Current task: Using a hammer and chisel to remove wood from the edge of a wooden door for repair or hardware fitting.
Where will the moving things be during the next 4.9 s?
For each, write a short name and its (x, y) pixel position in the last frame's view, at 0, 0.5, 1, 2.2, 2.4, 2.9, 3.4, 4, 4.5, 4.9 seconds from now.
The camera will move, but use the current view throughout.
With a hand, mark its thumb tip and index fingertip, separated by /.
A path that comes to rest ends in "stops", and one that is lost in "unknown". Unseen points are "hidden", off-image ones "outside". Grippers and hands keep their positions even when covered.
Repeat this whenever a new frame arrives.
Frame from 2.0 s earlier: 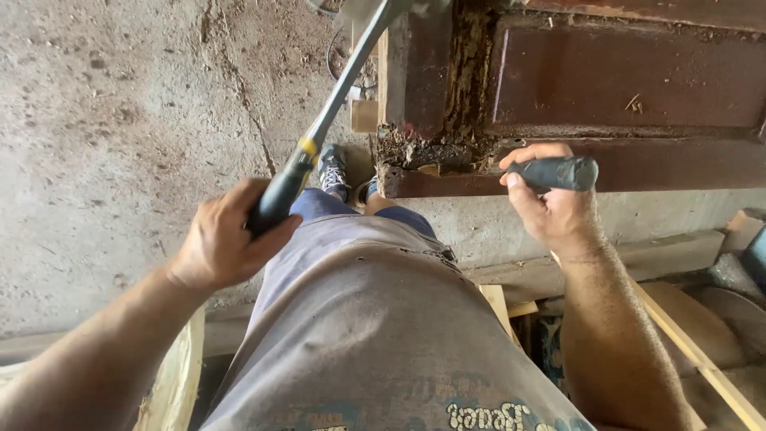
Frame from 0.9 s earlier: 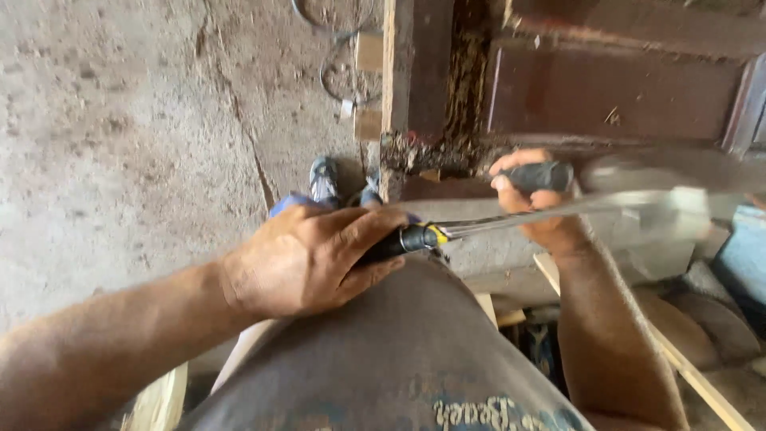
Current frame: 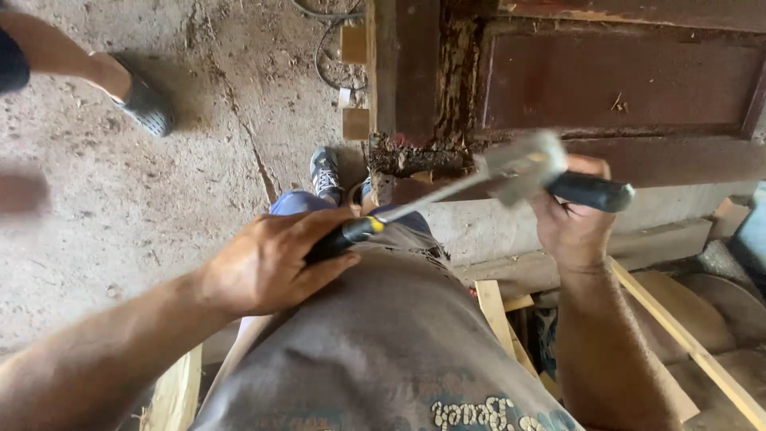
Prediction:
claw hammer with black and yellow grip: (421, 201) (383, 181) (481, 262) (397, 201) (362, 178) (366, 198) (395, 213) (450, 260) (455, 236) (431, 205)
chisel with black handle: (569, 188) (534, 177) (527, 199) (557, 199) (541, 200) (529, 186) (505, 179) (507, 188) (533, 189) (567, 181)
left hand: (351, 259)/(355, 219) (333, 248)/(327, 208) (381, 276)/(390, 234) (327, 252)/(330, 202) (308, 246)/(307, 199) (310, 260)/(310, 211) (325, 271)/(334, 215) (357, 293)/(372, 234) (374, 288)/(384, 234) (399, 279)/(383, 234)
right hand: (533, 192)/(557, 162) (500, 179)/(516, 163) (488, 202)/(507, 177) (527, 197)/(543, 179) (512, 200)/(515, 190) (503, 190)/(500, 178) (490, 177)/(490, 179) (537, 200)/(488, 182) (505, 196)/(514, 187) (532, 187)/(544, 174)

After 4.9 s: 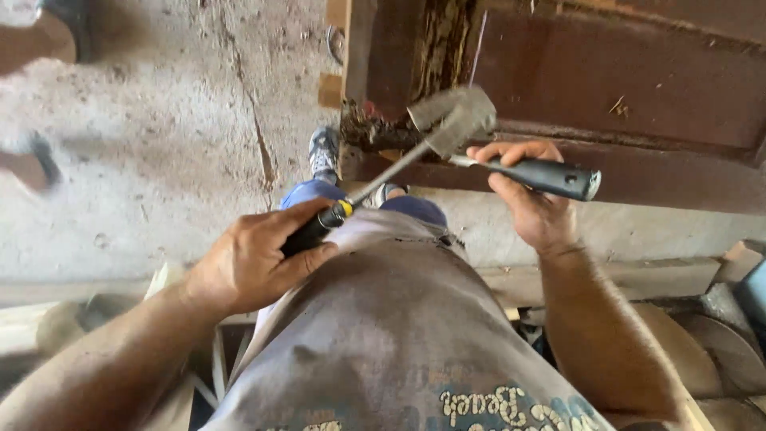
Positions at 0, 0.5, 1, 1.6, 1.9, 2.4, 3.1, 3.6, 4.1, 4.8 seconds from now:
claw hammer with black and yellow grip: (381, 181) (353, 176) (344, 179) (348, 194) (353, 197) (360, 203) (419, 329) (439, 305) (424, 281) (351, 217)
chisel with black handle: (530, 174) (517, 165) (508, 166) (514, 169) (514, 172) (508, 182) (496, 211) (491, 201) (485, 179) (514, 165)
left hand: (331, 255)/(327, 205) (315, 256)/(307, 205) (300, 255)/(299, 207) (304, 266)/(305, 220) (310, 270)/(311, 222) (315, 276)/(316, 228) (353, 329)/(383, 287) (338, 329)/(342, 280) (329, 315)/(337, 258) (296, 286)/(291, 228)
right hand: (494, 176)/(506, 162) (483, 173)/(485, 162) (474, 175)/(478, 162) (482, 176)/(485, 164) (479, 178)/(483, 166) (472, 185)/(475, 175) (461, 205)/(463, 204) (455, 200)/(459, 194) (454, 182)/(455, 177) (459, 176)/(459, 144)

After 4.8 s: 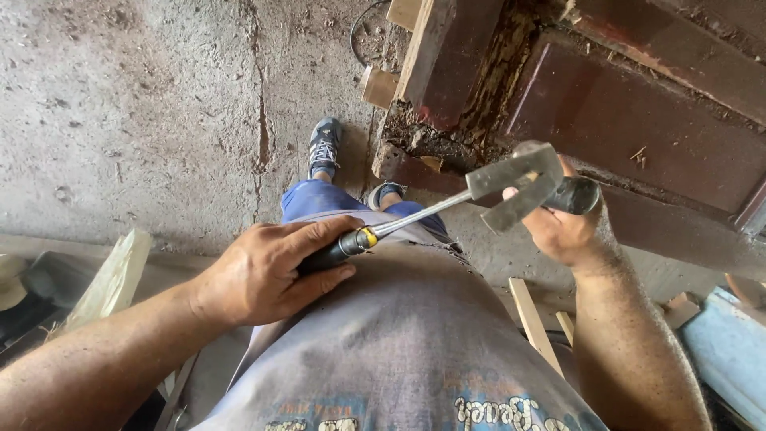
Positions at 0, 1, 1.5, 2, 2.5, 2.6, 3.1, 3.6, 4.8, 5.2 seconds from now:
claw hammer with black and yellow grip: (416, 217) (446, 240) (383, 195) (397, 204) (406, 201) (414, 205) (505, 281) (445, 233) (364, 190) (363, 191)
chisel with black handle: (567, 194) (514, 189) (608, 192) (591, 170) (574, 175) (560, 174) (556, 203) (585, 216) (556, 208) (555, 214)
left hand: (348, 276)/(354, 217) (357, 274)/(368, 225) (335, 271)/(334, 214) (355, 274)/(353, 219) (364, 273)/(365, 219) (369, 274)/(369, 217) (405, 304)/(425, 253) (367, 287)/(374, 232) (300, 263)/(306, 209) (301, 264)/(305, 210)
right hand: (507, 195)/(518, 165) (514, 193)/(490, 189) (551, 195)/(573, 180) (570, 172)/(568, 162) (538, 178)/(539, 173) (527, 179)/(526, 176) (522, 207)/(523, 200) (576, 225)/(547, 186) (524, 207)/(543, 198) (517, 211)/(533, 203)

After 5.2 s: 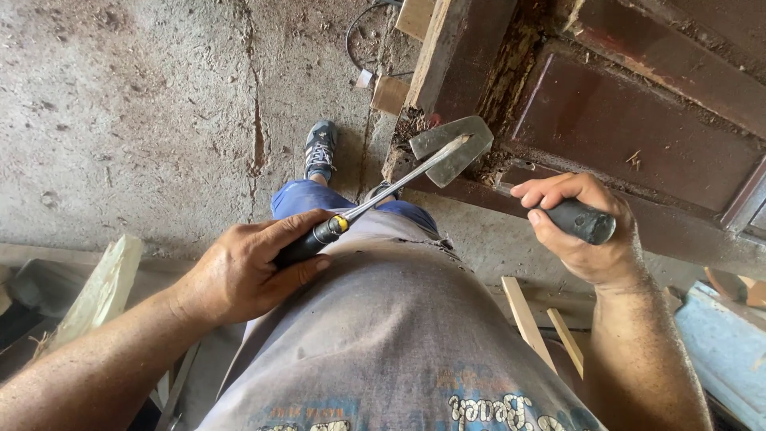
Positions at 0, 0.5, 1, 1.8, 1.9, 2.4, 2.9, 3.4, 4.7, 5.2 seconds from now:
claw hammer with black and yellow grip: (383, 196) (394, 221) (413, 299) (396, 309) (396, 311) (440, 306) (462, 322) (473, 324) (427, 288) (445, 296)
chisel with black handle: (565, 215) (546, 194) (531, 190) (501, 195) (498, 196) (495, 187) (508, 214) (521, 236) (544, 207) (556, 200)
left hand: (324, 268)/(327, 216) (338, 294)/(338, 243) (407, 364)/(391, 332) (394, 375)/(379, 343) (393, 375)/(377, 344) (414, 373)/(400, 341) (424, 379)/(411, 344) (425, 377)/(413, 339) (403, 357)/(389, 318) (417, 364)/(405, 321)
right hand: (528, 213)/(545, 206) (511, 211)/(527, 187) (486, 217)/(498, 195) (468, 220)/(488, 200) (466, 222)/(488, 200) (466, 209)/(491, 197) (500, 235)/(491, 223) (494, 252)/(498, 235) (513, 230)/(519, 196) (515, 232)/(510, 201)

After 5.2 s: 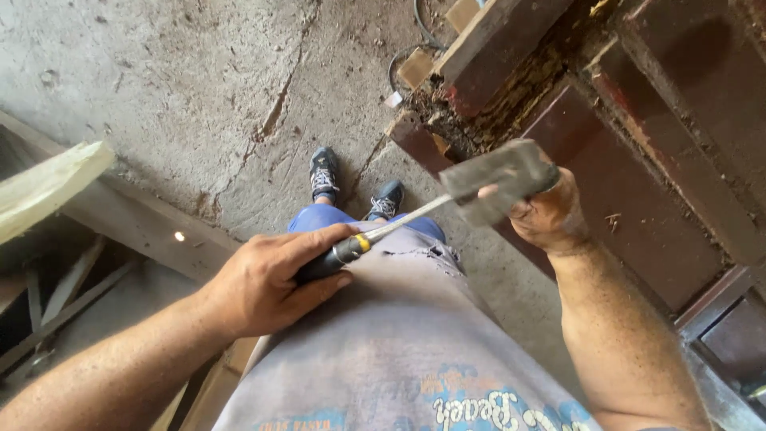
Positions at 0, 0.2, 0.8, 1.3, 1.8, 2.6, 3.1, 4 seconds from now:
claw hammer with black and yellow grip: (402, 221) (452, 234) (480, 258) (454, 237) (346, 175) (294, 154) (279, 125) (275, 147)
chisel with black handle: (539, 182) (525, 187) (526, 197) (514, 198) (579, 162) (551, 167) (522, 200) (594, 144)
left hand: (344, 285)/(351, 230) (372, 282)/(383, 229) (372, 284)/(387, 222) (363, 268)/(381, 212) (304, 245)/(306, 194) (246, 222)/(247, 173) (226, 197)/(229, 152) (245, 235)/(239, 190)
right hand: (489, 203)/(494, 175) (504, 207)/(510, 202) (487, 201)/(499, 187) (495, 198)/(493, 185) (548, 161)/(556, 147) (536, 159)/(538, 152) (488, 181)/(498, 178) (579, 153)/(589, 125)

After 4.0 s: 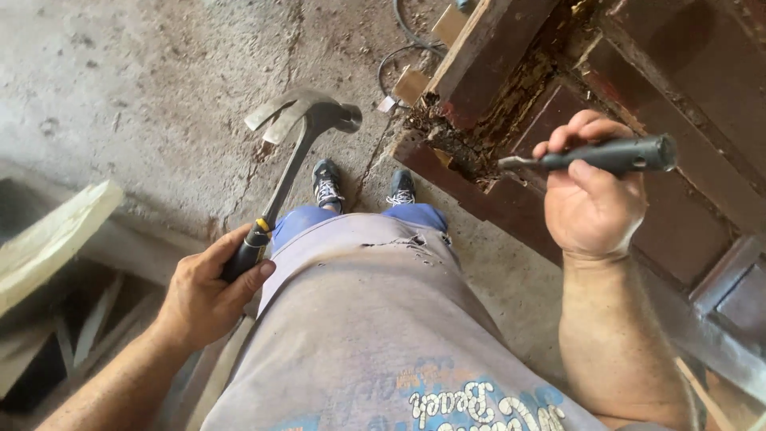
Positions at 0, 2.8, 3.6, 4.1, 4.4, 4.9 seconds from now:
claw hammer with black and yellow grip: (285, 184) (299, 281) (483, 236) (641, 194) (683, 216) (652, 205)
chisel with black handle: (586, 157) (454, 226) (511, 313) (614, 297) (633, 290) (504, 226)
left hand: (268, 272)/(257, 228) (285, 332)/(280, 302) (417, 298)/(436, 247) (593, 239)/(610, 202) (658, 294)/(635, 252) (496, 227)/(485, 210)
right hand: (574, 167)/(580, 139) (447, 244)/(449, 200) (505, 323)/(511, 319) (606, 310)/(606, 279) (624, 307)/(619, 270) (567, 247)/(578, 211)

